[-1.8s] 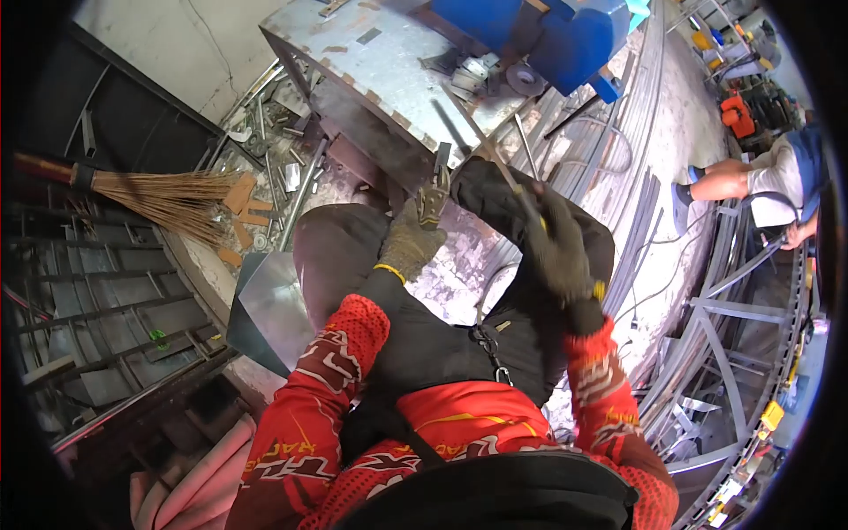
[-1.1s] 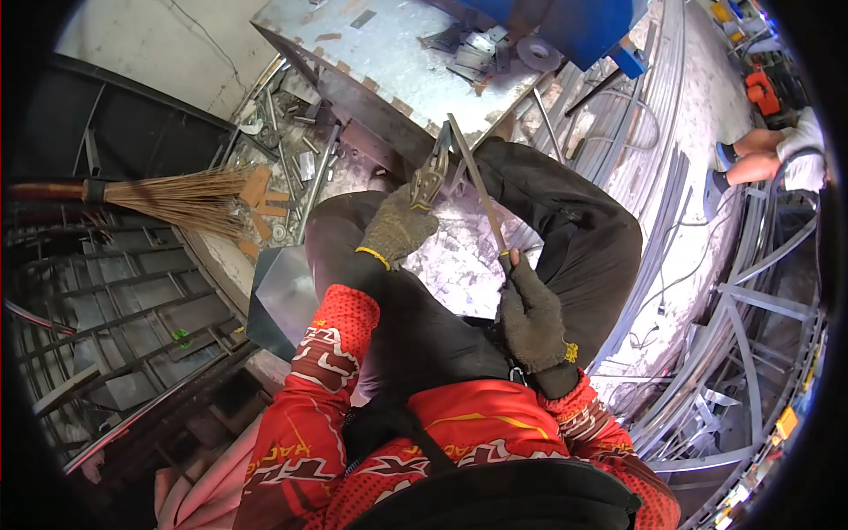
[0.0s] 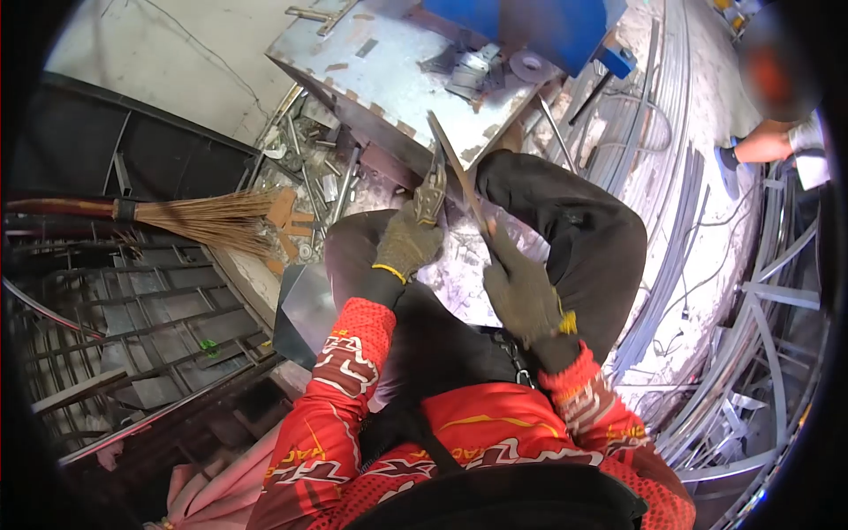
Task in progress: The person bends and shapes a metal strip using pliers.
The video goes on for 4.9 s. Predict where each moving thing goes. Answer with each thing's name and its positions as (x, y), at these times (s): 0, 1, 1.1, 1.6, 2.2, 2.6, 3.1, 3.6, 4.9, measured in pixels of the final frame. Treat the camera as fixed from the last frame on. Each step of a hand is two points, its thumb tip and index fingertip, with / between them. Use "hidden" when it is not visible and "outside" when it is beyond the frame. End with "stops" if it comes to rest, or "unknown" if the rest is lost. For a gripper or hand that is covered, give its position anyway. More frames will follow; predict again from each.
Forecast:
metal hand file with black and yellow handle: (466, 187) (462, 185) (456, 180) (451, 171) (455, 187) (461, 187) (460, 186) (444, 152) (455, 165)
steel locking pliers: (429, 196) (424, 189) stops
small flat metal strip: (439, 150) (426, 142) (418, 136) (416, 135) (420, 137) (428, 135) (429, 135) (427, 139) (432, 148)
left hand: (436, 225)/(419, 204) (435, 225)/(425, 207) (432, 219)/(425, 211) (429, 219)/(421, 206) (428, 217)/(418, 202) (437, 208)/(431, 195) stops
right hand: (490, 268)/(490, 222) (488, 272)/(493, 224) (482, 263)/(484, 216) (476, 250)/(477, 206) (474, 269)/(481, 220) (485, 271)/(487, 224) (485, 276)/(491, 226) (476, 229)/(477, 184) (494, 252)/(488, 208)

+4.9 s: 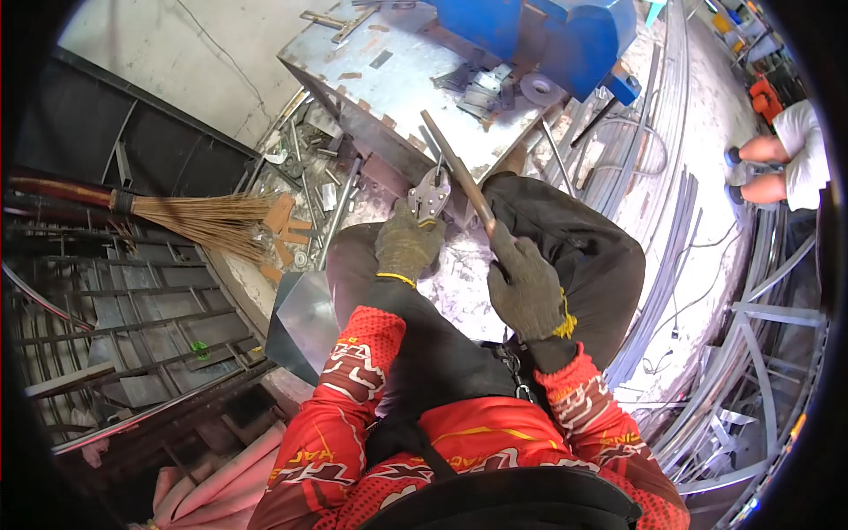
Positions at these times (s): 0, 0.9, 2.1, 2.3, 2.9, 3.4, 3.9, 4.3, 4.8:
metal hand file with black and yellow handle: (466, 182) (471, 194) (475, 199) (465, 176) (478, 192) (462, 165) (464, 183) stops
left hand: (440, 226)/(409, 213) (430, 221)/(406, 208) (436, 227)/(418, 202) (429, 227)/(413, 201) (434, 226)/(420, 208) (431, 229)/(417, 208) (436, 230)/(432, 200) stops
right hand: (500, 267)/(497, 224) (503, 278)/(503, 235) (499, 282)/(502, 241) (487, 245)/(489, 208) (513, 264)/(511, 231) (495, 230)/(494, 196) (480, 263)/(485, 220) (472, 260)/(481, 214) (474, 263)/(479, 224)

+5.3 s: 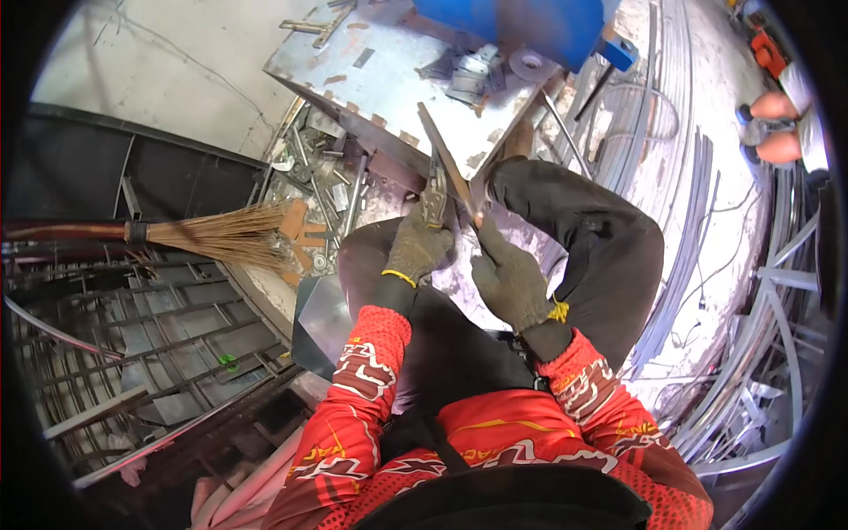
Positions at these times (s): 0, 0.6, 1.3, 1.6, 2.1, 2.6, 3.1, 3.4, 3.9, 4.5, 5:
metal hand file with black and yellow handle: (454, 174) (444, 136) (455, 177) (444, 160) (459, 173) (452, 172) (517, 139) (524, 137) (501, 154) (474, 200) (457, 196)
left hand: (446, 233)/(440, 207) (445, 230)/(438, 204) (449, 223)/(443, 184) (447, 225)/(442, 183) (448, 231)/(439, 194) (444, 225)/(441, 185) (451, 228)/(441, 209) (452, 237)/(432, 219) (438, 228)/(416, 218) (446, 231)/(427, 214) (446, 230)/(428, 214)
right hand: (480, 258)/(483, 211) (471, 208)/(472, 175) (480, 255)/(481, 211) (475, 238)/(474, 194) (479, 251)/(485, 202) (478, 250)/(479, 204) (524, 220)/(535, 178) (537, 219)/(551, 176) (525, 236)/(535, 192) (502, 283)/(508, 235) (479, 280)/(489, 232)

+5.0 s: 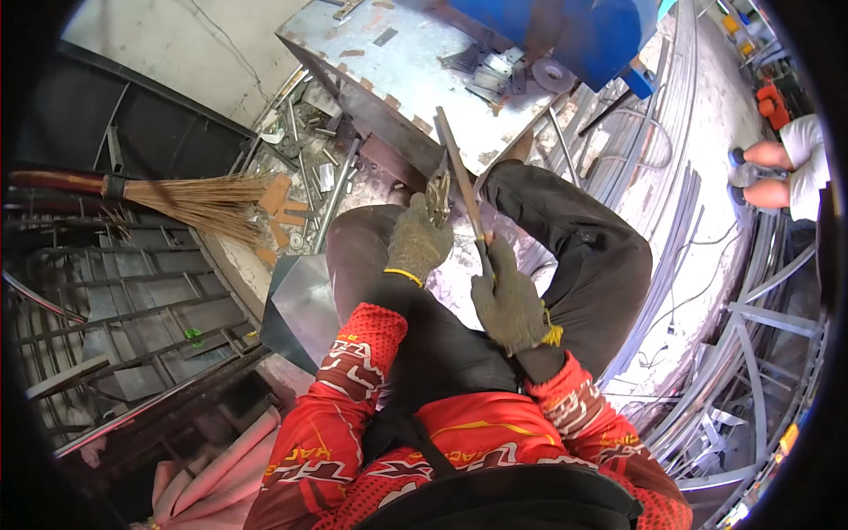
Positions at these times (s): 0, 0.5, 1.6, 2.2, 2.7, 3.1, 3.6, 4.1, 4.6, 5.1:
metal hand file with black and yellow handle: (466, 189) (472, 182) (449, 142) (480, 186) (513, 182) (456, 146) (446, 127) (448, 131) (443, 135) (440, 137)
right hand: (478, 277)/(493, 230) (482, 265)/(498, 221) (465, 211)/(474, 172) (498, 270)/(510, 222) (515, 268)/(539, 226) (470, 227)/(482, 183) (459, 205)/(468, 170) (462, 208)/(470, 168) (458, 208)/(469, 172) (456, 211)/(465, 171)

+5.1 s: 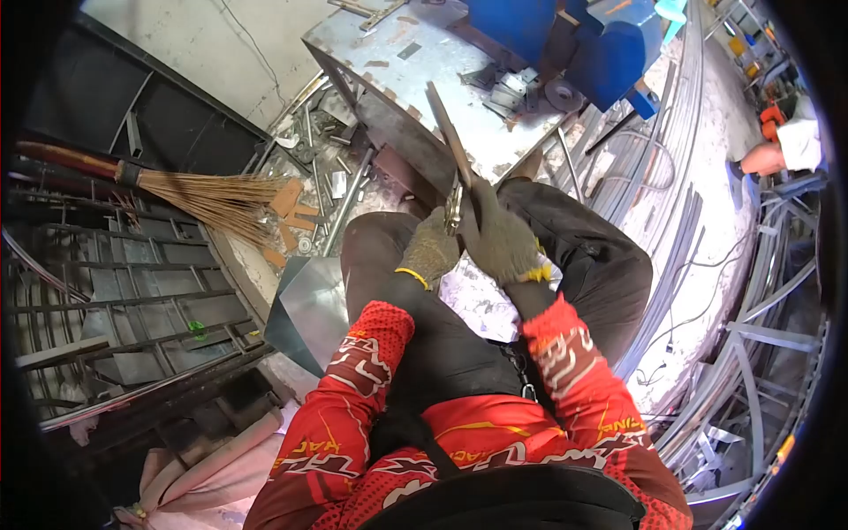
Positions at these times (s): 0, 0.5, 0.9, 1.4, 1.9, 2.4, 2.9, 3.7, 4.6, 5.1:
metal hand file with black and yellow handle: (458, 147) (470, 133) (474, 172) (522, 191) (535, 180) (508, 187) (485, 174) (500, 156) (504, 140) (489, 171)
small flat metal strip: (458, 174) (463, 167) (459, 164) (468, 154) (473, 164) (464, 161) (466, 165) (468, 164) (477, 170) (473, 170)
left hand: (460, 231)/(449, 216) (460, 226)/(453, 212) (462, 235)/(455, 220) (469, 227)/(452, 207) (474, 232)/(454, 214) (469, 227)/(462, 212) (471, 221)/(466, 220) (474, 222)/(468, 225) stops
right hand: (470, 217)/(480, 181) (479, 204)/(493, 164) (483, 246)/(493, 205) (518, 277)/(540, 240) (527, 271)/(550, 236) (509, 274)/(530, 236) (490, 258)/(509, 218) (489, 236)/(514, 200) (503, 213)/(520, 181) (492, 245)/(508, 210)

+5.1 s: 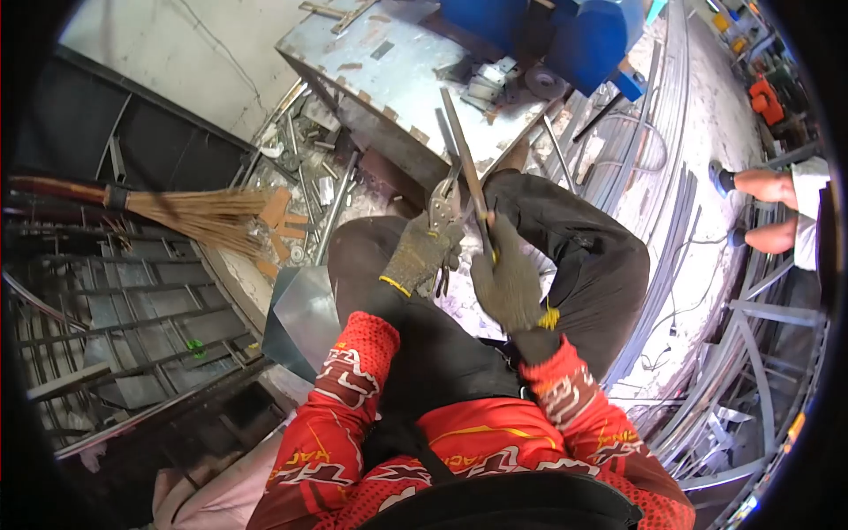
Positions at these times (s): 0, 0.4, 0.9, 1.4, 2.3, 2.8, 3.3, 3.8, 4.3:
metal hand file with black and yellow handle: (469, 168) (489, 140) (468, 172) (459, 156) (478, 115) (511, 165) (465, 181) (449, 160) (440, 145)
left hand: (460, 226)/(457, 225) (461, 229)/(457, 229) (459, 225)/(456, 228) (456, 227)/(455, 232) (466, 235)/(465, 233) (460, 243)/(438, 196) (450, 233)/(423, 199) stops
right hand: (478, 246)/(492, 208) (493, 211)/(507, 168) (471, 245)/(481, 218) (469, 236)/(480, 201) (488, 193)/(504, 161) (520, 250)/(537, 209) (489, 262)/(495, 224) (468, 242)/(476, 198) (463, 222)/(467, 188)

